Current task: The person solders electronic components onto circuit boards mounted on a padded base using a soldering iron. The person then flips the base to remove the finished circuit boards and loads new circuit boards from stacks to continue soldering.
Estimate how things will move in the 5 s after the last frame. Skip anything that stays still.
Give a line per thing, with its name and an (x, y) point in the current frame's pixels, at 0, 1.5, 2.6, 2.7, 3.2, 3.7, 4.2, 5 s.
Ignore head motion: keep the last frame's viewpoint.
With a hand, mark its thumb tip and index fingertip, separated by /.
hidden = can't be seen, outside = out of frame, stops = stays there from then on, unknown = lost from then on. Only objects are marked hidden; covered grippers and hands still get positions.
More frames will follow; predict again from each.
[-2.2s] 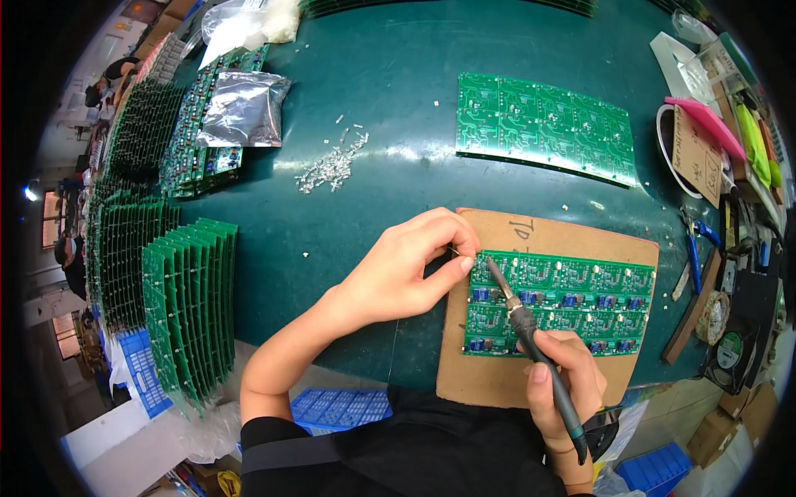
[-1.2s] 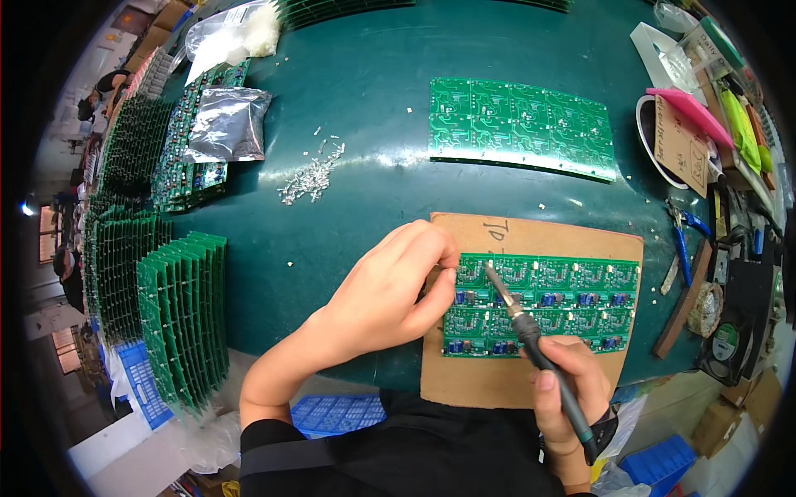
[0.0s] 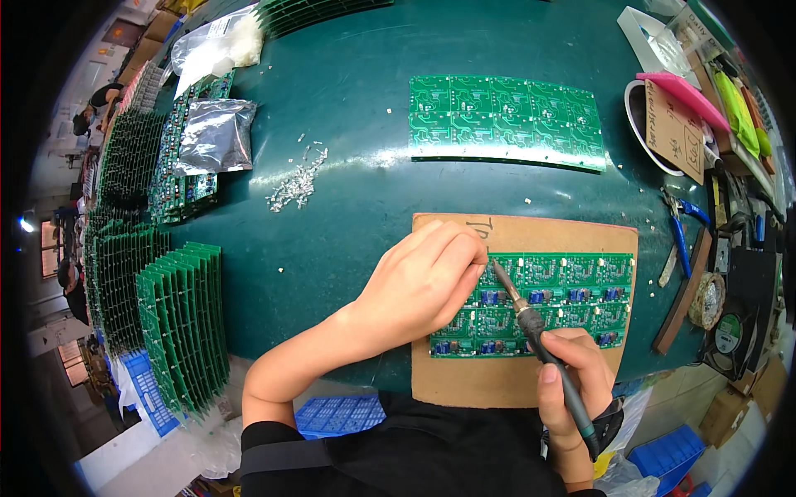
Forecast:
soldering iron: (541, 342) (581, 340) (641, 341) (654, 340) (644, 337) (684, 373) (565, 382) (487, 391)
left hand: (472, 267)/(475, 258) (510, 270)/(517, 260) (555, 271)/(565, 261) (562, 273)/(570, 261) (588, 266)/(596, 255) (587, 269)/(596, 260) (419, 311)/(422, 307) (427, 314)/(426, 312)
right hand: (540, 364)/(548, 336) (582, 358)/(589, 339) (643, 361)/(645, 343) (658, 364)/(659, 346) (648, 348)/(648, 334) (685, 361)/(694, 349) (568, 412)/(579, 393) (494, 406)/(499, 393)

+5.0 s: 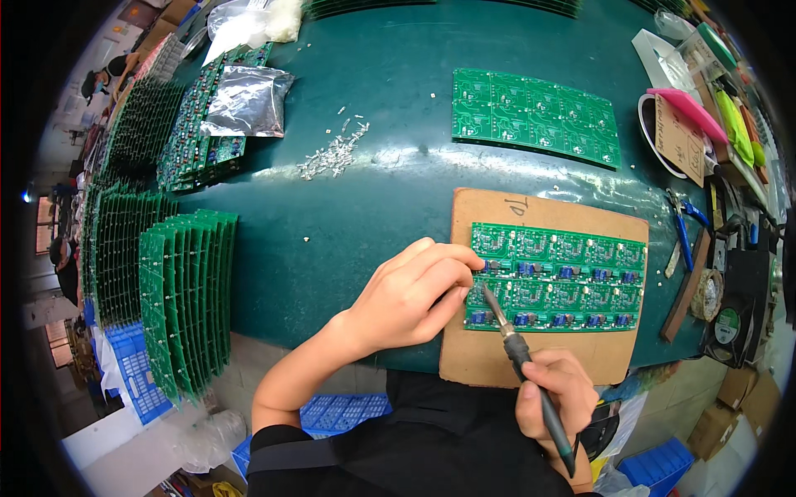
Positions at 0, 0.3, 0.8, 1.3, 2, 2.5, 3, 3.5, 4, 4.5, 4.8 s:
soldering iron: (524, 363) (573, 364) (558, 363) (600, 367) (628, 367) (625, 359) (650, 363) (650, 359) (687, 346) hidden hidden
green circuit board panel: (557, 280) (557, 280) (557, 280) (557, 280) (557, 280) (557, 280) (557, 280) (557, 280) (557, 275) (576, 279) (128, 297)
left hand: (460, 288)/(462, 284) (482, 291)/(488, 282) (500, 289)/(508, 283) (535, 294)/(543, 285) (545, 300)/(554, 294) (573, 291)/(582, 285) (604, 295)/(613, 287) (600, 292)/(610, 290) (589, 274)/(603, 265) (509, 290)/(499, 275) (160, 349)/(158, 366)
right hand: (529, 378)/(537, 363) (578, 384)/(584, 367) (559, 378)/(567, 362) (602, 380)/(608, 367) (630, 384)/(631, 369) (628, 371)/(629, 360) (654, 376)/(653, 364) (659, 372)/(657, 362) (688, 343)/(697, 328) (711, 338)/(712, 319) (711, 325)/(712, 306)

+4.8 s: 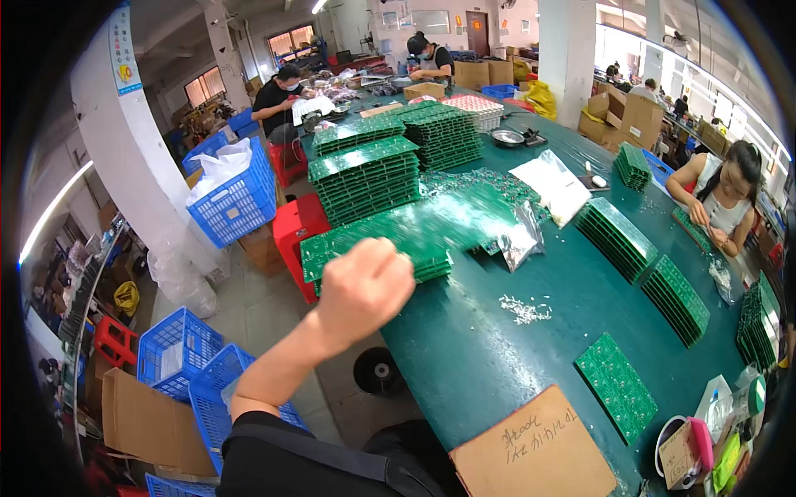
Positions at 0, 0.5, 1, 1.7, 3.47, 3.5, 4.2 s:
green circuit board panel: (417, 232) (373, 240) (379, 245) stops
green circuit board panel: (616, 386) (616, 386) (616, 386) (616, 386) (570, 457) (562, 461) (544, 463)
cardboard-covered padded base: (535, 460) (535, 460) (535, 460) (563, 467) (547, 469) (539, 471) (534, 465)
left hand: (399, 269)/(399, 273) (361, 262)/(362, 258) (370, 261)/(362, 259) (526, 397)/(550, 384) (523, 398)/(533, 398) (517, 401)/(524, 402) (510, 381)/(524, 384)

